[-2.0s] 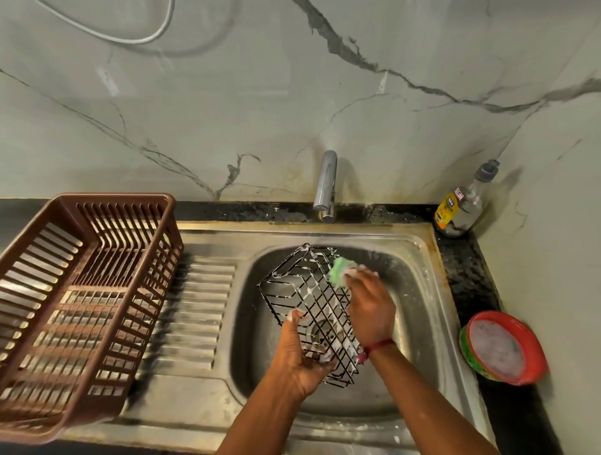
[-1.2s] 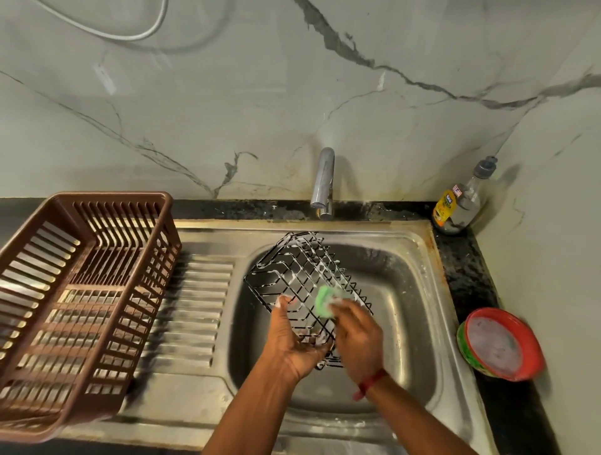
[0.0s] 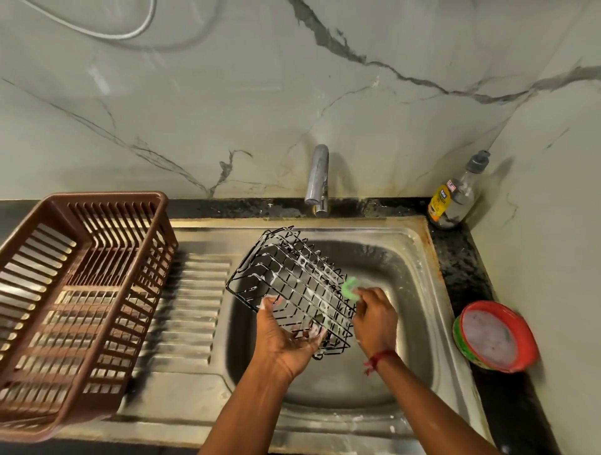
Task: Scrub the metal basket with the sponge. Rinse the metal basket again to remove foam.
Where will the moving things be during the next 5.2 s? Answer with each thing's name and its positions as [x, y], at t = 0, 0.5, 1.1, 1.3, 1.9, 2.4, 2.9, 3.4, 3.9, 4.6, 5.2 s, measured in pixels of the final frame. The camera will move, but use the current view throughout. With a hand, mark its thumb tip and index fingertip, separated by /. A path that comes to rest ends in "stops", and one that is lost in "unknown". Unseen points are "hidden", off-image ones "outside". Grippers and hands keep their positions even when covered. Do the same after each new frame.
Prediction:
black wire basket: [295, 288] [292, 280] [318, 300] [343, 299] [391, 282] [367, 291] [317, 298] [324, 295] [329, 295] [317, 285] [307, 277]
green sponge: [350, 289] [338, 316] [367, 323] [399, 324] hidden hidden [487, 338] [487, 338] hidden hidden hidden
left hand: [286, 295]/[306, 311] [286, 287]/[310, 300] [316, 304]/[334, 321] [343, 306]/[348, 322] [387, 302]/[369, 318] [365, 300]/[341, 316] [315, 292]/[294, 303] [294, 291]/[302, 299] [272, 287]/[300, 307] [268, 278]/[272, 288] [260, 277]/[267, 284]
right hand: [364, 309]/[353, 294] [342, 335]/[336, 314] [375, 320]/[376, 314] [406, 326]/[406, 315] [501, 335]/[496, 336] [449, 300]/[449, 283] [325, 306]/[331, 236] [335, 317]/[322, 258] [367, 313]/[341, 250] [343, 276]/[346, 235] [318, 229]/[300, 186]

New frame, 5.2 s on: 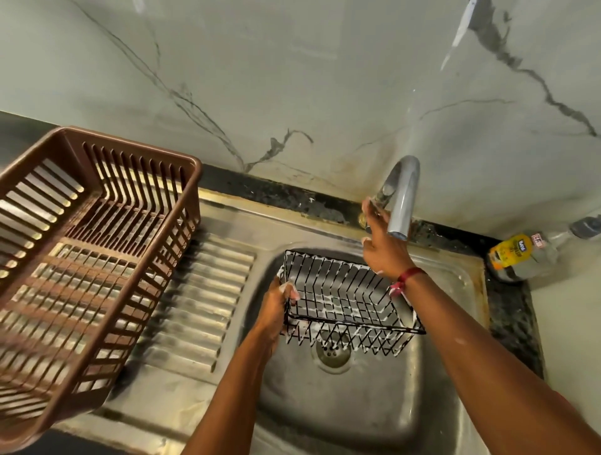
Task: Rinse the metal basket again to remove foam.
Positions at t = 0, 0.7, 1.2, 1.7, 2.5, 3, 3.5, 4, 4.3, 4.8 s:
black wire basket: [347, 306] [353, 315] [352, 315] [367, 328] [377, 334] [374, 329] [347, 316] [336, 313] [332, 311] [317, 310]
left hand: [293, 291]/[298, 300] [305, 296]/[309, 305] [308, 296]/[314, 303] [322, 301]/[314, 295] [336, 308]/[336, 308] [331, 307]/[330, 303] [309, 304]/[289, 270] [298, 302]/[279, 262] [294, 300]/[280, 266] [287, 304]/[261, 259]
right hand: [366, 247]/[363, 195] [365, 240]/[367, 201] [349, 253]/[335, 266] [343, 276]/[339, 281] [343, 258]/[339, 263] [347, 261]/[342, 265] [344, 268]/[337, 270] [344, 269]/[339, 277] [358, 279]/[350, 281] [355, 274]/[351, 278]

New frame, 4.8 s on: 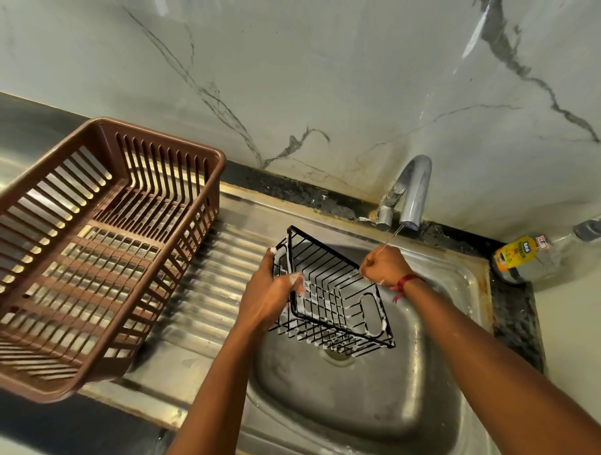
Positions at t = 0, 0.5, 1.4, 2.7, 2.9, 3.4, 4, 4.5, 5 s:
black wire basket: [330, 295] [328, 297] [356, 335] [372, 339] [372, 338] [362, 333] [366, 332] [367, 332] [353, 326]
left hand: [303, 286]/[277, 247] [313, 288]/[277, 243] [325, 282]/[321, 303] [332, 314]/[349, 329] [343, 314]/[346, 328] [338, 298]/[332, 306] [345, 313]/[318, 283] [348, 317]/[331, 294] [331, 301]/[294, 274]
right hand: [364, 268]/[360, 272] [367, 265]/[366, 270] [354, 256]/[345, 248] [355, 258]/[349, 261] [359, 258]/[353, 263] [356, 260]/[349, 267] [355, 266]/[352, 274] [355, 269]/[351, 275] [358, 255]/[357, 259]

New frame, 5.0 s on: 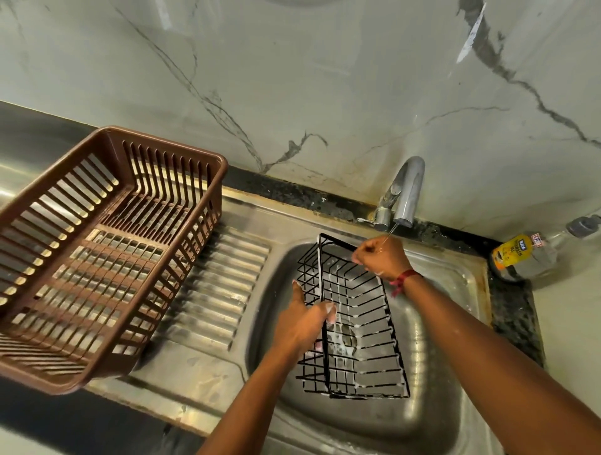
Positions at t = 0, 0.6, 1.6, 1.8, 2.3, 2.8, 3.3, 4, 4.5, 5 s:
black wire basket: [352, 323] [345, 318] [385, 318] [388, 322] [383, 314] [362, 301] [364, 295] [353, 293] [344, 292] [337, 290]
left hand: [330, 299]/[294, 274] [337, 307]/[286, 277] [348, 309]/[343, 310] [347, 310]/[345, 312] [340, 305]/[342, 309] [325, 302]/[319, 297] [324, 296]/[320, 295] [328, 296]/[312, 287] [328, 287]/[291, 277] [319, 285]/[284, 274]
right hand: [357, 255]/[356, 258] [368, 259]/[364, 268] [367, 254]/[363, 258] [366, 262]/[360, 267] [360, 264]/[351, 264] [361, 263]/[354, 266] [366, 262]/[358, 265] [367, 269]/[361, 275] [351, 264]/[349, 267] [364, 269]/[364, 269]

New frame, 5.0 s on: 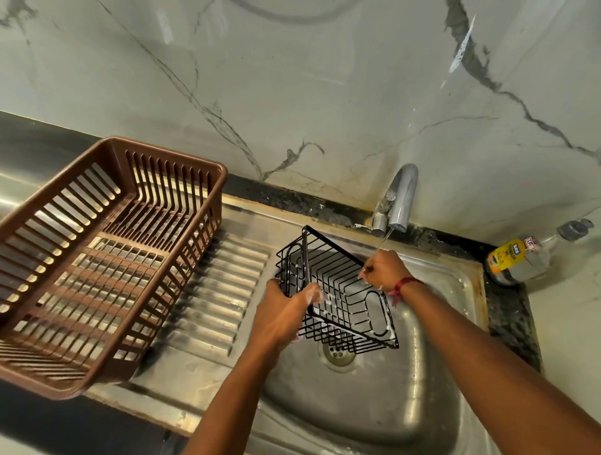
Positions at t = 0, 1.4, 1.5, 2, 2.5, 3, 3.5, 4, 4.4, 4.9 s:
black wire basket: [335, 294] [313, 298] [312, 295] [329, 287] [358, 338] [372, 340] [368, 332] [363, 332] stops
left hand: [317, 289]/[283, 279] [310, 294]/[259, 280] [310, 293]/[259, 278] [321, 293]/[282, 279] [336, 284]/[324, 296] [340, 310]/[345, 316] [340, 301]/[339, 307] [339, 300]/[334, 300] [337, 296]/[318, 294] [339, 296]/[315, 290]
right hand: [362, 273]/[362, 274] [350, 281]/[350, 281] [354, 280]/[351, 280] [372, 280]/[371, 280] [354, 260]/[349, 263] [360, 265]/[352, 271] [363, 274]/[360, 280] [357, 265]/[357, 270] [357, 263]/[356, 266] [364, 262]/[361, 267]

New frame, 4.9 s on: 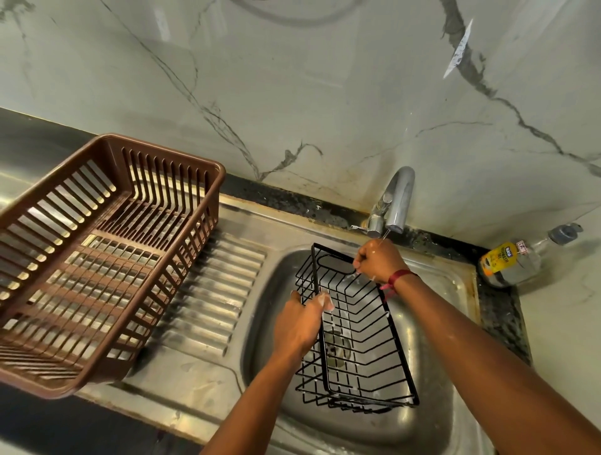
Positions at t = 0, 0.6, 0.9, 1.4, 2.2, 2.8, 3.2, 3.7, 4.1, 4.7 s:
black wire basket: [354, 332] [336, 329] [337, 319] [357, 318] [366, 317] [353, 310] [353, 306] [358, 295] [379, 283] [392, 301]
left hand: [336, 296]/[312, 290] [335, 302]/[286, 277] [342, 307]/[285, 274] [344, 286]/[300, 278] [328, 306]/[319, 305] [322, 304]/[303, 295] [319, 300]/[301, 292] [308, 289]/[314, 293] [317, 279]/[330, 266] [327, 273]/[348, 255]
right hand: [360, 263]/[357, 268] [366, 267]/[363, 266] [363, 275]/[359, 281] [345, 259]/[344, 258] [360, 275]/[355, 279] [359, 216]/[349, 233] [359, 215]/[361, 234] [341, 273]/[341, 277] [367, 288]/[355, 264] [351, 301]/[325, 289]

